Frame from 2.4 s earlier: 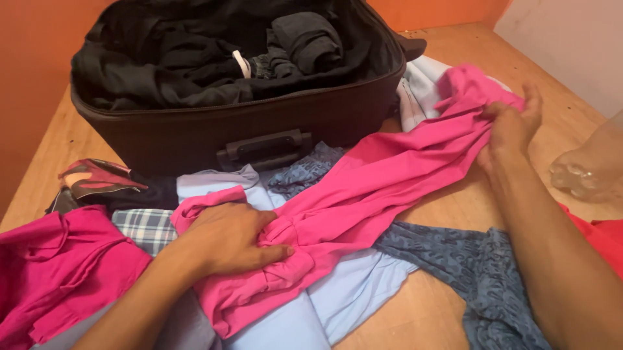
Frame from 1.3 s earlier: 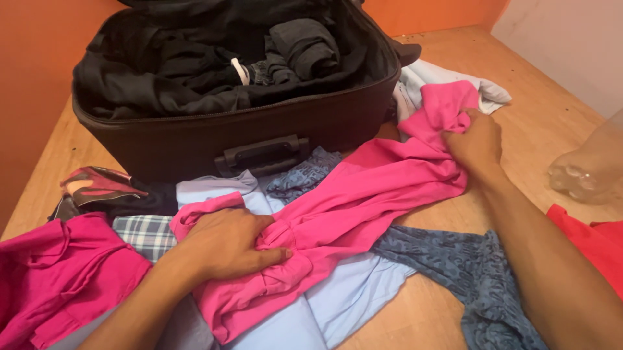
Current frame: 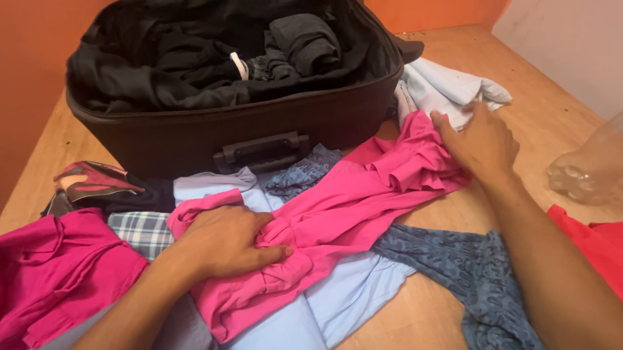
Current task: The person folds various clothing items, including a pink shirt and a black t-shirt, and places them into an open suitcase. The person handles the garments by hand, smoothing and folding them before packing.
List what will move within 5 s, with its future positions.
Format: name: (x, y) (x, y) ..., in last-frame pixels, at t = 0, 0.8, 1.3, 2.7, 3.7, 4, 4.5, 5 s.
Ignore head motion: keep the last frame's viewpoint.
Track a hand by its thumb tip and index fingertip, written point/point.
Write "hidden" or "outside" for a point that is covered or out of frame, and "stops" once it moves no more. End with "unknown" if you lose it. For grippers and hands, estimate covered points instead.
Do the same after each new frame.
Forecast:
bright pink shirt: (336, 206) (328, 208) (312, 225) (312, 219) (320, 218) (319, 205) (291, 225) (284, 242)
left hand: (283, 255)/(258, 238) (285, 254)/(258, 238) (285, 254)/(258, 237) (286, 252)/(259, 234) (319, 275)/(326, 208) (319, 280)/(335, 222) (300, 273)/(310, 225) (250, 195)/(232, 167)
right hand: (433, 119)/(467, 113) (429, 130)/(436, 126) (359, 195)/(357, 186) (392, 167)/(389, 122) (347, 182)/(381, 132) (347, 195)/(345, 165) (329, 265)/(297, 221) (328, 284)/(302, 222)

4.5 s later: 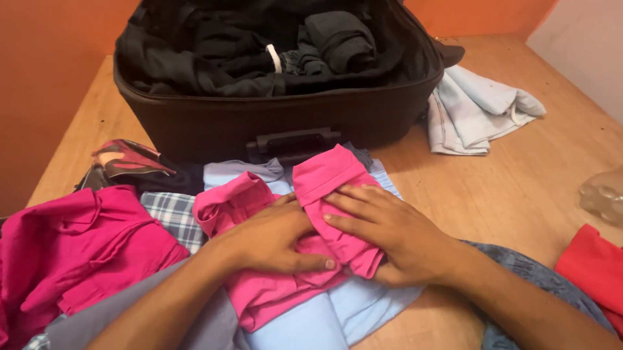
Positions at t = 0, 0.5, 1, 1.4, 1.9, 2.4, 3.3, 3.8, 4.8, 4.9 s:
bright pink shirt: (321, 219) (312, 235) (322, 229) (330, 227) (333, 228) (333, 222) (331, 229) (328, 247) (340, 240) (339, 237)
left hand: (327, 267)/(338, 221) (287, 185)/(273, 156) (330, 236)/(324, 204) (307, 227)/(323, 187) (307, 232)/(313, 218) (319, 245)/(315, 225) (308, 204)/(320, 200) (353, 268)/(342, 209) (340, 233)/(287, 169) (338, 225)/(287, 165)
right hand: (356, 263)/(329, 215) (353, 281)/(332, 217) (360, 256)/(336, 216) (365, 268)/(351, 179) (373, 205)/(385, 197) (414, 246)/(364, 211) (351, 292)/(328, 232) (324, 276)/(319, 200) (354, 188)/(361, 192) (354, 186)/(360, 190)

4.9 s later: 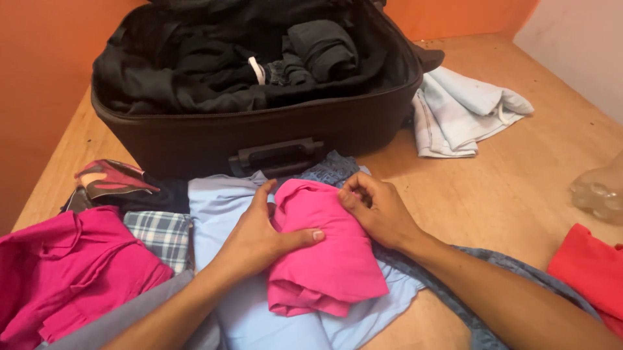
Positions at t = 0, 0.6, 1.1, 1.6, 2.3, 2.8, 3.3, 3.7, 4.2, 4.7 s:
bright pink shirt: (326, 248) (294, 206) (296, 217) (314, 260) (322, 252) (313, 257) (316, 251) (291, 190) outside (270, 29)
left hand: (323, 236)/(272, 178) (277, 191)/(252, 156) (290, 207)/(272, 161) (296, 241)/(299, 186) (323, 241)/(307, 185) (322, 248)/(284, 182) (327, 241)/(294, 179) (269, 182)/(238, 112) outside (241, 70)/(255, 63)
right hand: (339, 196)/(346, 199) (353, 180)/(345, 190) (339, 221)/(346, 192) (325, 283)/(305, 211) (388, 184)/(373, 194) (352, 206)/(371, 220) (334, 224)/(366, 232) (350, 183)/(365, 207) (321, 240)/(349, 238) (329, 251)/(346, 245)

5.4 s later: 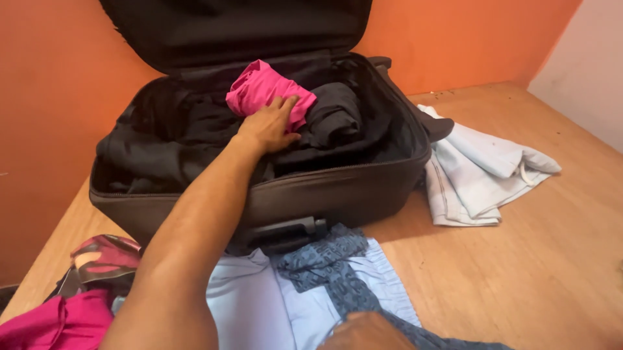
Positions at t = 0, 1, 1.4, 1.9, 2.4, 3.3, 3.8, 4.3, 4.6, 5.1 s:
bright pink shirt: (270, 94) (263, 98) (267, 109) (263, 106) stops
dark blue patterned garment: (346, 284) (346, 284) (346, 284) (346, 284) (346, 284) (346, 284) (346, 284) outside outside outside
left hand: (298, 138)/(297, 97) (264, 109)/(268, 109) (278, 135)/(276, 131) outside (311, 299)/(317, 292) (323, 295)/(326, 297) (377, 342)/(383, 349) (317, 253)/(318, 255) (309, 284)/(305, 273) (324, 308)/(316, 297)
right hand: outside outside outside outside outside/(328, 347) (324, 311)/(336, 261) (329, 303)/(337, 257) (350, 274)/(347, 257) (349, 270)/(348, 262) (409, 224)/(422, 209)

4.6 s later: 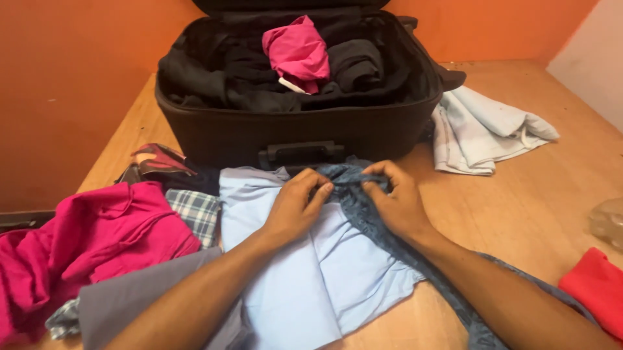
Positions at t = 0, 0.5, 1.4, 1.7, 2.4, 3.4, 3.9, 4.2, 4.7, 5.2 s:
black t-shirt with graphic print: (162, 169) (162, 169) (162, 169) (162, 169) (239, 115) (363, 222) (370, 206) (367, 219) (337, 199) (377, 241)
dark blue patterned garment: (409, 255) (424, 242) (319, 207) (450, 261) stops
left hand: (330, 189)/(326, 183) (341, 206)/(334, 201) (326, 190)/(319, 181) (169, 123)/(134, 112) (274, 143)/(264, 126) (323, 188)/(308, 182) (315, 175)/(299, 181) (335, 205)/(323, 164) (309, 196)/(292, 189) (363, 262)/(365, 261)
right hand: (364, 183)/(363, 177) (418, 156)/(432, 145) (337, 230)/(356, 222) (338, 235)/(357, 226) (344, 226)/(360, 216) (384, 224)/(371, 203) (385, 166)/(396, 159) (374, 211)/(367, 195) (379, 202)/(369, 178) (414, 188)/(399, 174)

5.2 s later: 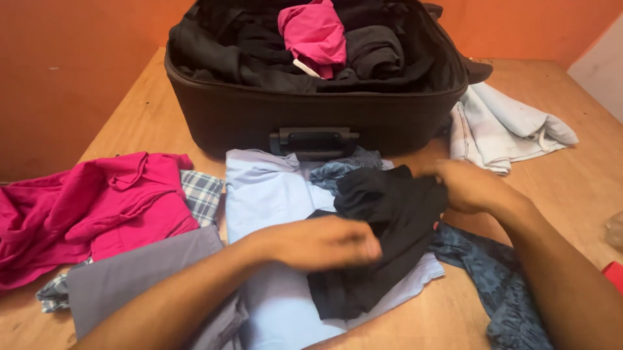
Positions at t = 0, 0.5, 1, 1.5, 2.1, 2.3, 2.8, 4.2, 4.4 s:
black t-shirt with graphic print: (385, 233) (380, 228) (347, 224) (342, 225) (392, 206) (395, 207) (396, 212) (419, 217) (420, 265)
left hand: (373, 251)/(372, 252) (343, 206)/(332, 190) (313, 156)/(324, 155) (317, 159)/(328, 162) (322, 159)/(326, 160) (328, 163)/(328, 162) (321, 189)/(327, 179) (354, 246)/(356, 243) (359, 337)/(322, 324)
right hand: (427, 183)/(413, 167) (451, 171)/(449, 158) (400, 196)/(399, 180) (381, 196)/(401, 202) (564, 95)/(558, 106) (486, 105)/(480, 108) (413, 173)/(416, 140) (471, 114)/(449, 139) (449, 151)/(431, 171)

